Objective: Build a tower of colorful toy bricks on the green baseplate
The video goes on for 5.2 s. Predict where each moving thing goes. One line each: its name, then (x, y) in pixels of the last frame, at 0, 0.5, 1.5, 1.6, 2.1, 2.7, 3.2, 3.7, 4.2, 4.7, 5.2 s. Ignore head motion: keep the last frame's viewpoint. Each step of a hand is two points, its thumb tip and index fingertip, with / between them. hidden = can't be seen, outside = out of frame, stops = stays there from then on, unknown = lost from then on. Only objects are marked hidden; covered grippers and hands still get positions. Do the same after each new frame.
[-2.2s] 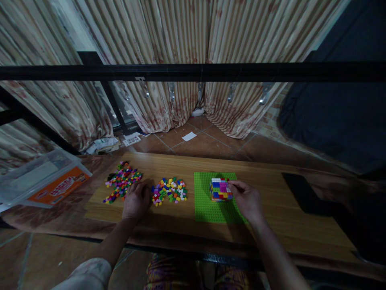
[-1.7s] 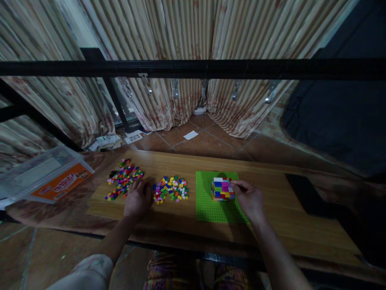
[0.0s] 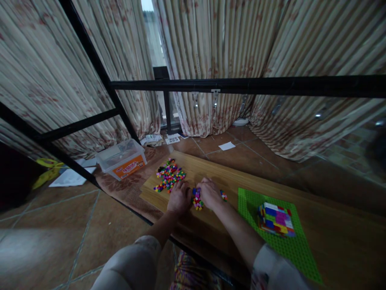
small grey brick: hidden hidden (293, 216) (292, 215) (293, 214) (293, 215) (285, 215) (290, 218) stops
right hand: (201, 191)/(196, 192) (209, 194)/(204, 194) (295, 215)/(289, 211) (293, 214)/(288, 211) (295, 212)/(288, 210) (296, 211)/(292, 210) (289, 211)/(285, 211) (290, 230)/(297, 214) (272, 227)/(268, 197) (266, 220)/(270, 195) (218, 216)/(213, 213)

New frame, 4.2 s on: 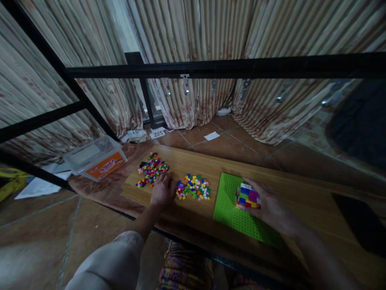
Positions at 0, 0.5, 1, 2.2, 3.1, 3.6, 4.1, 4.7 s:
small yellow brick: hidden hidden hidden hidden (226, 202) (267, 200) (260, 198) (261, 198)
right hand: (245, 204)/(242, 179) (239, 199)/(242, 177) (199, 202)/(195, 201) (199, 194)/(196, 191) (229, 207)/(225, 204) (271, 203)/(267, 201) (267, 199)/(261, 198) (261, 196)/(263, 197)

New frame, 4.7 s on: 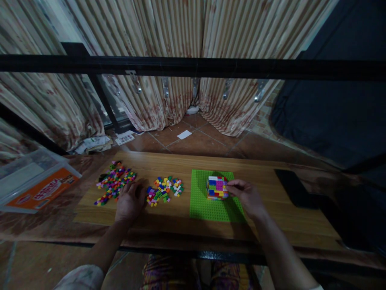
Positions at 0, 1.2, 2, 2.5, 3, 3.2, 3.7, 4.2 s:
right hand: (225, 186)/(227, 186) (234, 190)/(235, 191) (169, 220)/(166, 220) (171, 188)/(167, 187) (167, 187)/(163, 187) (169, 189)/(164, 188) (166, 188)/(164, 191) (164, 184)/(162, 185)

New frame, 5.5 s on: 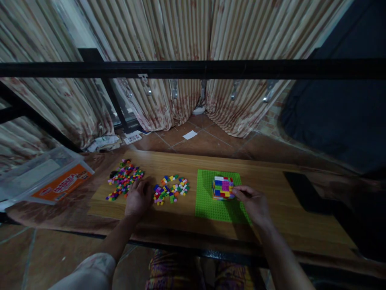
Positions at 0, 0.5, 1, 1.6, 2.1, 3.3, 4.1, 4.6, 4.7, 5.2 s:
small green brick: hidden hidden hidden hidden hidden hidden (203, 202) (231, 190) (231, 189) (225, 185)
right hand: (232, 190)/(233, 190) (231, 187)/(234, 187) (231, 189)/(233, 189) (242, 191)/(242, 195) (193, 207)/(191, 207) (179, 201)/(176, 198) (204, 202)/(204, 198) (231, 194)/(229, 189) (234, 192)/(231, 188) (228, 189)/(225, 187)

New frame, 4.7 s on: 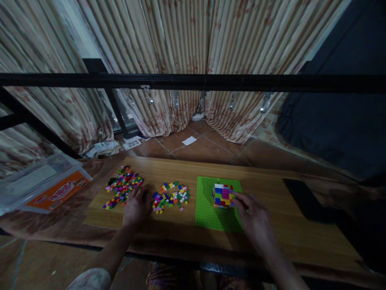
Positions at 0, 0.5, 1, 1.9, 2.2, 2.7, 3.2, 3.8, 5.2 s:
right hand: (234, 200)/(231, 195) (229, 197)/(225, 194) (229, 199)/(227, 196) (243, 206)/(240, 196) (220, 229)/(215, 220) (185, 222)/(181, 219) (168, 208)/(175, 204) (177, 209)/(178, 211) unknown

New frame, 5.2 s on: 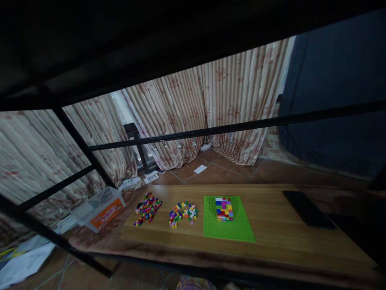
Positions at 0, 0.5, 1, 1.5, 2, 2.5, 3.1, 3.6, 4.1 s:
small lime green brick: hidden hidden (236, 275) (228, 212) (223, 206) hidden hidden (224, 208) (224, 208)

